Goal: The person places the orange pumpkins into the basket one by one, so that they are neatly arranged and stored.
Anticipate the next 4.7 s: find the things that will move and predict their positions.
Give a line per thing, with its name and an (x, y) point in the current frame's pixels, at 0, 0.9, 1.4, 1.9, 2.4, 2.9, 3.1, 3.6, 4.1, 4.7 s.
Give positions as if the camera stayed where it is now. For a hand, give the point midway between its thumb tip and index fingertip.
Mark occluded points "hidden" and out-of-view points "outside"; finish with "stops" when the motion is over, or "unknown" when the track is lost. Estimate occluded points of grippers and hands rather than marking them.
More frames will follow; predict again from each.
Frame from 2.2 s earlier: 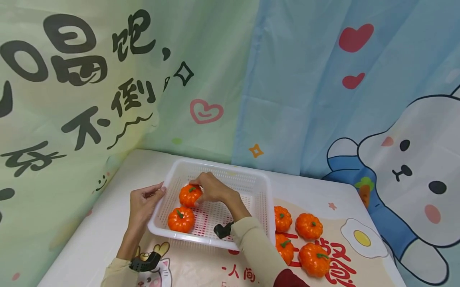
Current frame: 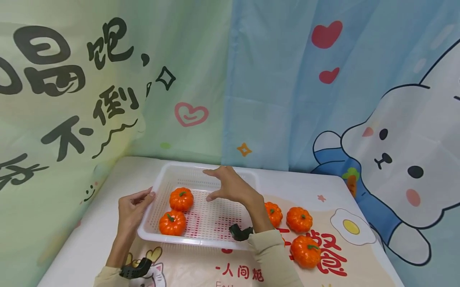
right hand: (211, 184) (244, 185) (257, 188) (269, 190) (275, 197) (273, 206) stops

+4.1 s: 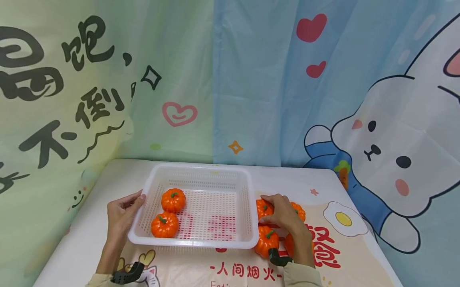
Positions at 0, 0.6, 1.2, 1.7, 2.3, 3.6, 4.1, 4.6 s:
small orange pumpkin: (264, 210) (265, 209) (265, 209) (265, 209) (268, 206) (270, 205) (265, 205) (258, 202)

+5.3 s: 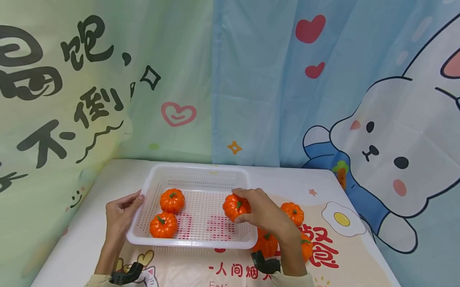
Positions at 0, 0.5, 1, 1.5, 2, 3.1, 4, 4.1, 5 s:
small orange pumpkin: (237, 207) (227, 210) (219, 213) (212, 217) (207, 221) (197, 225) (192, 227) stops
right hand: (238, 205) (229, 208) (222, 211) (215, 215) (210, 219) (202, 224) (197, 224) stops

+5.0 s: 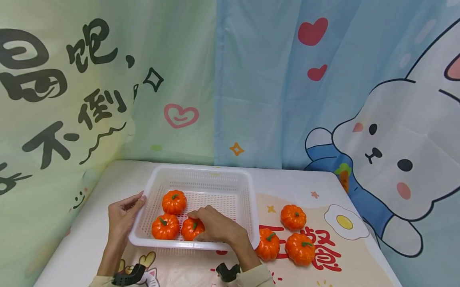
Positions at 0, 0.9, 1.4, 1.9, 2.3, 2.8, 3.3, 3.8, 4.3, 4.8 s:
right hand: (198, 226) (199, 225) (207, 219) (219, 210) (230, 207) (244, 204) (258, 202) (269, 203) (282, 205) (289, 207)

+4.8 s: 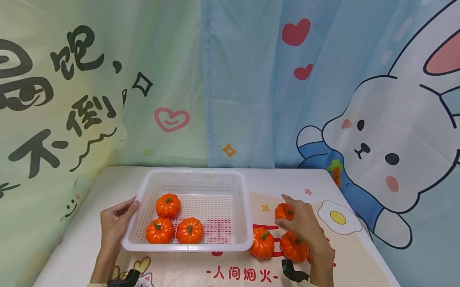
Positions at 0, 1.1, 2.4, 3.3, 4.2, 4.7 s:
right hand: (282, 206) (291, 209) (292, 211) (290, 209) (288, 205) (285, 204)

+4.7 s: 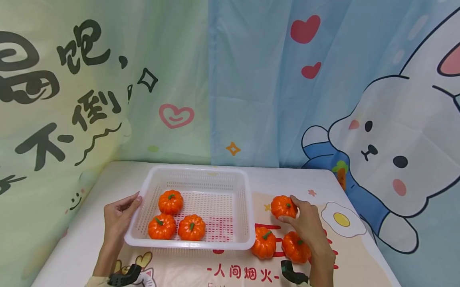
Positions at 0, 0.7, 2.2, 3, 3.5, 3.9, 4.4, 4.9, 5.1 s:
small orange pumpkin: (284, 208) (282, 207) (277, 201) (269, 197) (261, 196) (253, 196) (240, 196) (232, 197) (228, 196)
right hand: (288, 204) (288, 204) (282, 199) (274, 196) (267, 194) (259, 192) (247, 193) (237, 194) (234, 194)

